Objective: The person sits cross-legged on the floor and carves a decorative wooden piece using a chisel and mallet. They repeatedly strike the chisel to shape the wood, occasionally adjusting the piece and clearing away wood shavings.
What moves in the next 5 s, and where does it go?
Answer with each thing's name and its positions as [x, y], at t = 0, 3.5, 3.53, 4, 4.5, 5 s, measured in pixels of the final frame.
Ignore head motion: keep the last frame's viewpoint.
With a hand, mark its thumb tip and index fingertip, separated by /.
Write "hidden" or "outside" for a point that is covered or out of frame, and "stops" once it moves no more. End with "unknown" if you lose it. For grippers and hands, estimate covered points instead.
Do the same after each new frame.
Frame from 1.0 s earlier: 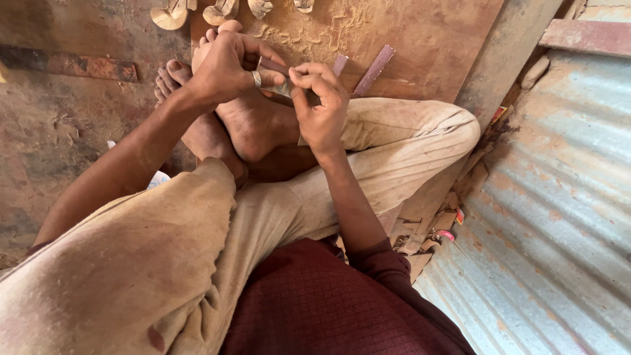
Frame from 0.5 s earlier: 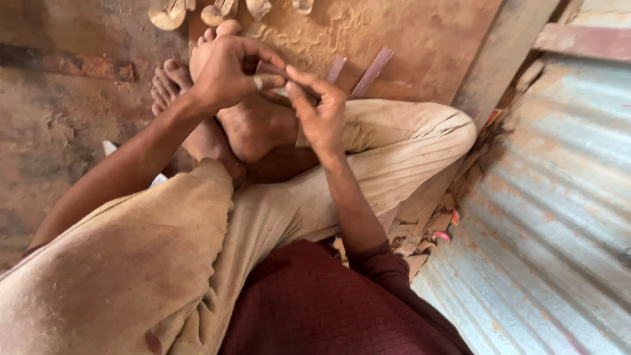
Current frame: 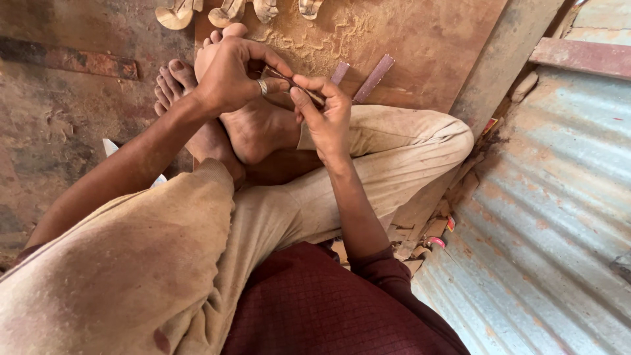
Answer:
carved wooden floral panel: [235, 9] outside outside outside stops
reddish-brown sandpaper strip: [296, 85] [299, 10] [298, 8] outside stops
left hand: [285, 89]/[286, 72] outside/[276, 2] outside/[276, 2] outside outside outside
right hand: [294, 93]/[297, 81] [300, 30]/[294, 18] [300, 29]/[293, 20] [300, 6]/[292, 11] [299, 8]/[299, 19] [294, 4]/[277, 22]

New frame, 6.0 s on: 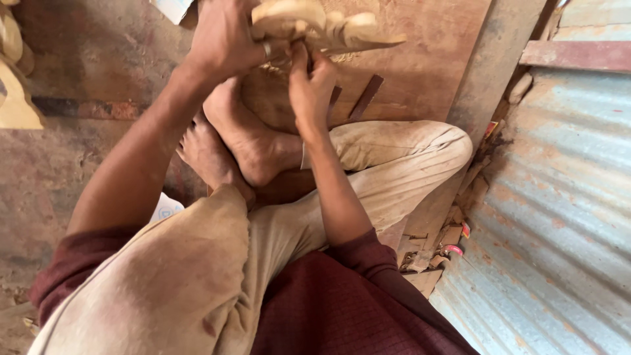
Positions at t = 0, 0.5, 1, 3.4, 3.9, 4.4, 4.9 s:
carved wooden floral panel: [317, 28] [314, 22] [315, 26] [326, 39] [329, 33] [324, 25] [324, 23]
reddish-brown sandpaper strip: [299, 41] [297, 52] [298, 57] [310, 62] [312, 51] hidden hidden
left hand: [286, 41]/[263, 10] [282, 41]/[272, 9] [279, 41]/[264, 20] [290, 48]/[285, 16] [282, 41]/[283, 17] [297, 39]/[275, 19] [305, 40]/[276, 17]
right hand: [297, 47]/[283, 58] [301, 60]/[287, 73] [301, 62]/[288, 79] [310, 62]/[298, 77] [312, 61]/[300, 74] [311, 52]/[300, 63] [314, 59]/[304, 68]

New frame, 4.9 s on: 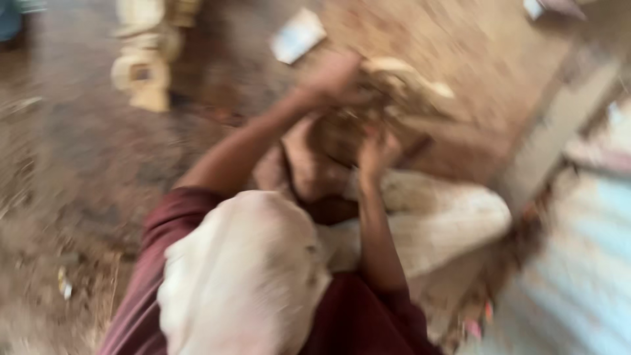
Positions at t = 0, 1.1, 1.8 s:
carved wooden floral panel: [399, 89] [397, 99] [398, 102]
left hand: [381, 97]/[362, 77] [367, 96]/[360, 73] [363, 102]/[356, 83]
right hand: [383, 114]/[370, 119] [374, 124]/[363, 129] [377, 126]/[368, 127]

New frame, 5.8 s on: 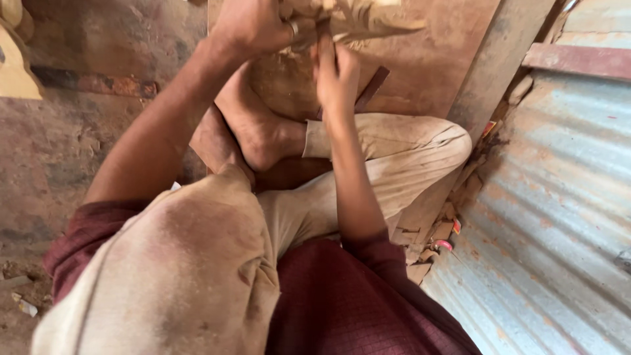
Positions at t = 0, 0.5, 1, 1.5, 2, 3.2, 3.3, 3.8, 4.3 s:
carved wooden floral panel: [340, 18] [341, 13] [342, 13] [346, 13] [341, 13] [334, 13] [332, 13] [331, 14] [323, 21]
reddish-brown sandpaper strip: [323, 32] [321, 44] [325, 34] [328, 33] [323, 43] [312, 38] [315, 44] [311, 27] [305, 43]
left hand: [304, 20]/[294, 12] [304, 26]/outside [305, 25]/outside [303, 20]/outside [302, 23]/[289, 2] [297, 22]/outside [297, 27]/outside [294, 22]/outside [291, 33]/[270, 9]
right hand: [324, 47]/[312, 67] [324, 46]/[311, 66] [326, 45]/[312, 61] [329, 44]/[314, 60] [326, 49]/[310, 52] [316, 52]/[302, 62] [316, 51]/[304, 61] [311, 40]/[295, 56] [310, 47]/[295, 56]

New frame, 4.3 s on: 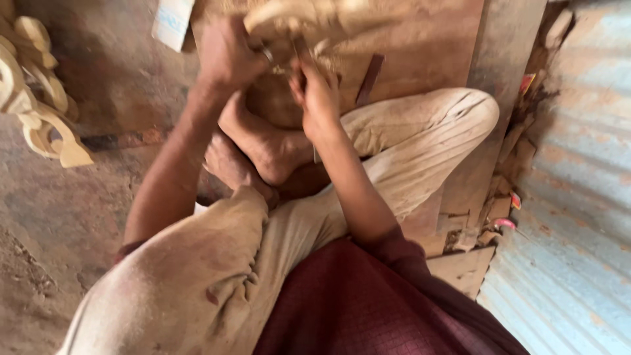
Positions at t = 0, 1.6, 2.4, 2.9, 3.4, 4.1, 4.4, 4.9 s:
carved wooden floral panel: [311, 25] [318, 19] [322, 15] [322, 14] [321, 17] [319, 22] stops
reddish-brown sandpaper strip: [300, 51] [306, 46] [305, 39] [308, 50] [305, 40] [303, 43] [303, 48] [306, 46]
left hand: [283, 47]/[260, 31] [285, 41]/[268, 3] [288, 38]/[272, 21] [287, 36]/[270, 15] unknown
right hand: [305, 53]/[293, 66] [309, 49]/[297, 65] [308, 45]/[297, 70] [311, 55]/[299, 74] [309, 57]/[304, 75] [309, 60]/[303, 73] [308, 62]/[302, 76] [311, 56]/[304, 70]

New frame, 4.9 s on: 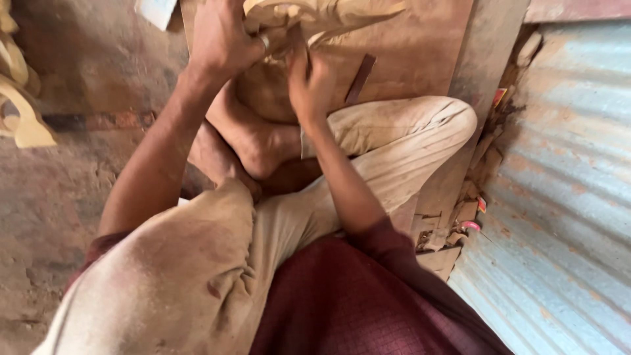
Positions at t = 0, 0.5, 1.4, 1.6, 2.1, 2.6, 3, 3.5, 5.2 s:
carved wooden floral panel: [311, 17] [287, 11] [240, 26] [256, 39] [308, 35] [353, 45] [319, 35] [307, 39] [307, 39]
reddish-brown sandpaper strip: [297, 39] [294, 48] [324, 64] [328, 65] [374, 49] [390, 18] outside hidden [292, 115]
left hand: [276, 30]/outside [266, 15]/outside outside [230, 7]/[257, 14] [277, 73]/[269, 62] [301, 111]/[289, 79] [266, 59]/[257, 26] [283, 96]/[278, 98] [293, 114]/[294, 110]
right hand: [301, 50]/[292, 63] [302, 70]/[294, 84] [328, 85]/[321, 98] [331, 86]/[323, 98] [372, 71]/[358, 66] [378, 50]/[359, 51] [396, 23]/[374, 19] outside [290, 128]/[289, 103]

